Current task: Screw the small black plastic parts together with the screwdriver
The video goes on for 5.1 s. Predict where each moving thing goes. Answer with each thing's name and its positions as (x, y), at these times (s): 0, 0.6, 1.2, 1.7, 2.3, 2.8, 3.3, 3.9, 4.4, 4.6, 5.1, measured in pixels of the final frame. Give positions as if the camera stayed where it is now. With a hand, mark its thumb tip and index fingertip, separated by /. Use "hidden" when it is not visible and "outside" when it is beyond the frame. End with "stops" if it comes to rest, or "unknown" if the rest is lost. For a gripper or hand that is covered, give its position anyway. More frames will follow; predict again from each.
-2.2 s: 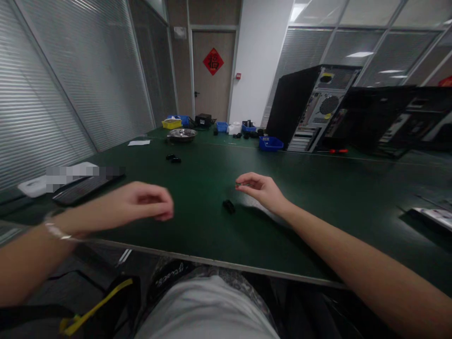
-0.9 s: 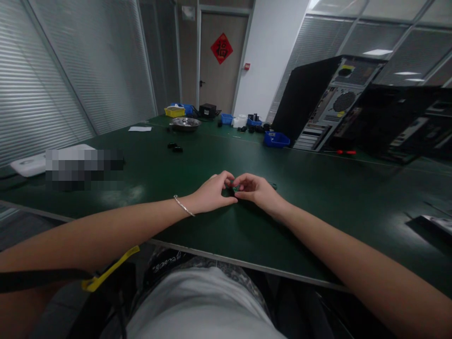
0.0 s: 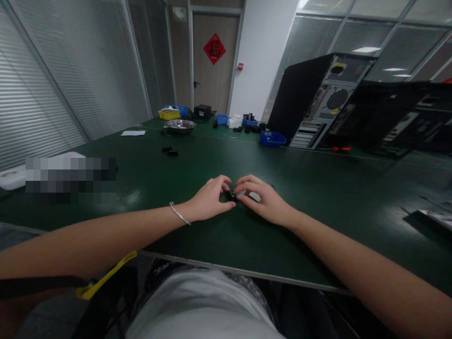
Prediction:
small dark-handled screwdriver: (270, 186) (259, 186) (256, 185) (255, 183) (252, 184) (251, 177) (251, 189) (249, 188) (245, 188) (248, 188) (250, 187)
small black plastic housing: (230, 196) (231, 195) (229, 193) (156, 139) (157, 145) (158, 150) stops
small black plastic housing: (172, 153) (172, 153) (172, 153) (172, 153) (175, 151) (228, 180) (225, 184) (227, 183) (226, 182) (227, 180) (229, 178)
left hand: (235, 205)/(233, 185) (236, 205)/(233, 186) (233, 204)/(233, 186) (165, 148)/(163, 138) (178, 154)/(176, 150) (231, 184)/(231, 181) (233, 192)/(235, 187) (236, 188)/(235, 186) (235, 185)/(235, 184) (235, 184)/(236, 182) (235, 182)/(237, 180)
right hand: (241, 199)/(234, 196) (258, 184)/(254, 178) (253, 187)/(252, 184) (252, 185)/(250, 182) (251, 186)/(247, 182) (248, 182)/(242, 173) (244, 189)/(238, 189) (243, 188)/(240, 189) (242, 186)/(231, 182) stops

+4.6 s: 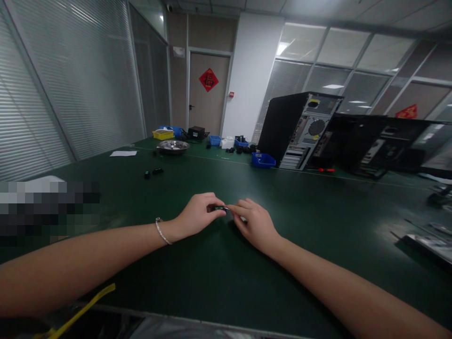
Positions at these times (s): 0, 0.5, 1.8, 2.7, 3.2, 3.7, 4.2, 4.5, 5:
small dark-handled screwdriver: (241, 217) (243, 215) (244, 215) (243, 220) (241, 219) (245, 215) (249, 218) (260, 215) (260, 215)
small black plastic housing: (219, 208) (221, 207) (213, 215) (219, 216) (219, 214) (220, 216) (222, 217) (216, 211) (221, 216)
tiny green circuit board: hidden hidden (215, 212) (221, 214) (220, 212) (219, 218) (216, 221) (221, 224) (231, 229)
left hand: (227, 213)/(228, 210) (228, 211)/(229, 209) (213, 205)/(227, 199) (223, 222)/(225, 217) (224, 219)/(225, 218) (223, 223)/(226, 215) (218, 210)/(225, 205) (217, 216)/(225, 216) (221, 225)/(221, 216)
right hand: (234, 214)/(224, 209) (235, 213)/(224, 208) (238, 214)/(231, 212) (235, 219)/(229, 219) (234, 218)/(226, 216) (237, 214)/(226, 209) (239, 213)/(229, 209) (220, 227)/(214, 222) (234, 224)/(230, 225)

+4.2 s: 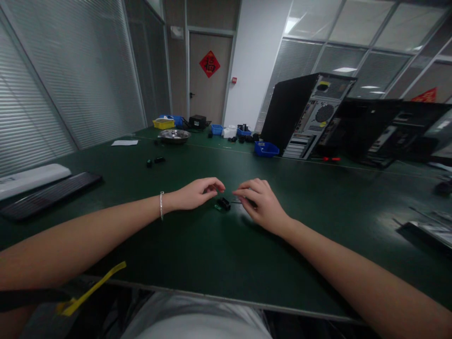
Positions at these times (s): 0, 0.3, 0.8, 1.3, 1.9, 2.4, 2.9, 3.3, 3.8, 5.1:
small dark-handled screwdriver: (251, 203) (262, 201) (262, 201) (262, 201) (262, 201) (262, 201) (262, 201) (262, 201) hidden (247, 196)
small black plastic housing: (224, 203) (218, 197) (222, 202) (222, 202) (223, 205) (222, 204) (221, 204) (221, 204) (221, 205) (171, 161)
tiny green circuit board: (218, 207) (223, 209) (233, 214) (235, 198) (229, 200) (226, 204) (227, 203) (226, 203) (225, 204) hidden
left hand: (220, 196)/(227, 192) (219, 202)/(226, 202) (223, 211)/(223, 202) (223, 214)/(234, 195) (228, 221)/(228, 203) (230, 222)/(226, 205) (230, 222)/(226, 205) (230, 222)/(225, 205) (230, 222)/(227, 204) (173, 166)/(177, 159)
right hand: (240, 199)/(231, 196) (222, 212)/(216, 207) (235, 210)/(231, 210) (237, 198)/(234, 195) (232, 204)/(231, 198) (225, 208)/(225, 200) (226, 209)/(225, 200) (225, 209)/(224, 201) (234, 210)/(224, 208) (250, 198)/(243, 194)

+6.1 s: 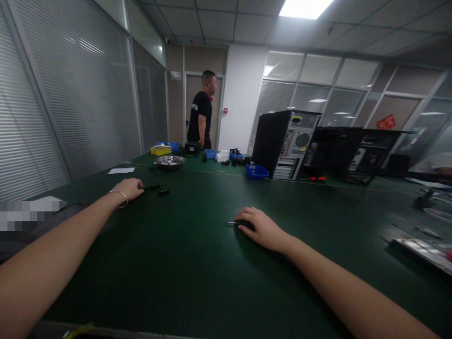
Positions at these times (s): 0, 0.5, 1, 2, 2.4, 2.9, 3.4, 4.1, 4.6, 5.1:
small dark-handled screwdriver: (244, 223) (241, 221) (240, 229) (242, 232) (243, 228) (231, 234) stops
small black plastic housing: (141, 187) (212, 221) (215, 231) (217, 231) (217, 230) (211, 231) (212, 228) (212, 236) (217, 239) (211, 237)
tiny green circuit board: hidden hidden (219, 230) (219, 231) (221, 250) (221, 250) (225, 245) (231, 243) (227, 240) (220, 236)
left hand: (146, 190)/(143, 188) (212, 223)/(215, 219) (220, 237)/(222, 231) (221, 237)/(221, 233) (220, 237)/(221, 232) (218, 237)/(221, 233) (218, 238)/(222, 232) (209, 250)/(225, 233) (222, 257)/(224, 227) (223, 256)/(224, 227)
right hand: (241, 227)/(235, 221) (238, 225)/(231, 220) (237, 232)/(228, 228) (239, 237)/(230, 233) (239, 231)/(230, 228) (219, 256)/(222, 246) (223, 257)/(220, 248) (235, 248)/(230, 248) (231, 242)/(226, 238) (224, 240)/(221, 242)

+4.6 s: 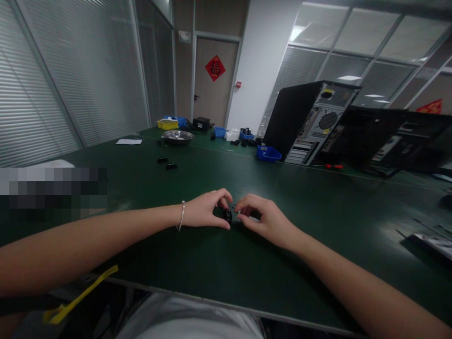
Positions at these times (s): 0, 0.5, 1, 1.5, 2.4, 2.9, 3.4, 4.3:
small black plastic housing: (229, 216) (223, 212) (221, 215) (216, 206) (158, 162) (159, 164) (162, 167) (162, 167)
small black plastic housing: (172, 167) (172, 167) (172, 167) (172, 167) (172, 167) (173, 167) (224, 206) (226, 208)
tiny green circuit board: (235, 217) (229, 213) (228, 215) (224, 206) hidden hidden hidden hidden
left hand: (230, 232)/(233, 204) (230, 231)/(234, 204) (231, 231)/(233, 205) (224, 218)/(232, 200) (161, 167)/(164, 160) (177, 171)/(177, 167) (227, 214)/(230, 208) (230, 215)/(231, 210)
right hand: (241, 219)/(236, 215) (234, 217)/(230, 218) (235, 221)/(227, 223) (243, 212)/(230, 204) (248, 209)/(240, 205) (248, 211)/(241, 207) (247, 212)/(238, 206) (243, 217)/(233, 211)

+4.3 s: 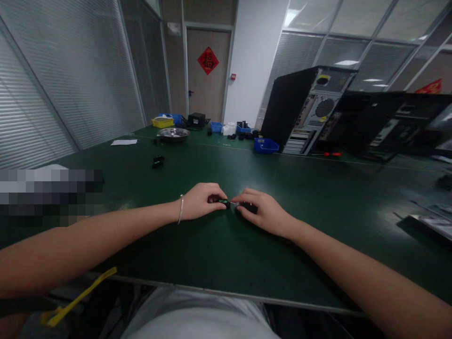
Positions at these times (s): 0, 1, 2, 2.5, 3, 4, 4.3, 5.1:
tiny green circuit board: (224, 201) (226, 199) (223, 205) (225, 203) (225, 203) (213, 202) stops
left hand: (228, 208)/(229, 203) (227, 205)/(230, 201) (221, 210)/(228, 203) (227, 211)/(228, 205) (228, 212)/(229, 205) (230, 207)/(230, 202) (222, 188)/(226, 188) (210, 203)/(212, 204)
right hand: (241, 209)/(231, 205) (240, 207)/(228, 200) (244, 208)/(233, 204) (243, 211)/(230, 207) (244, 211)/(230, 208) (240, 205)/(227, 200) (246, 200)/(236, 195) (246, 196)/(240, 195)

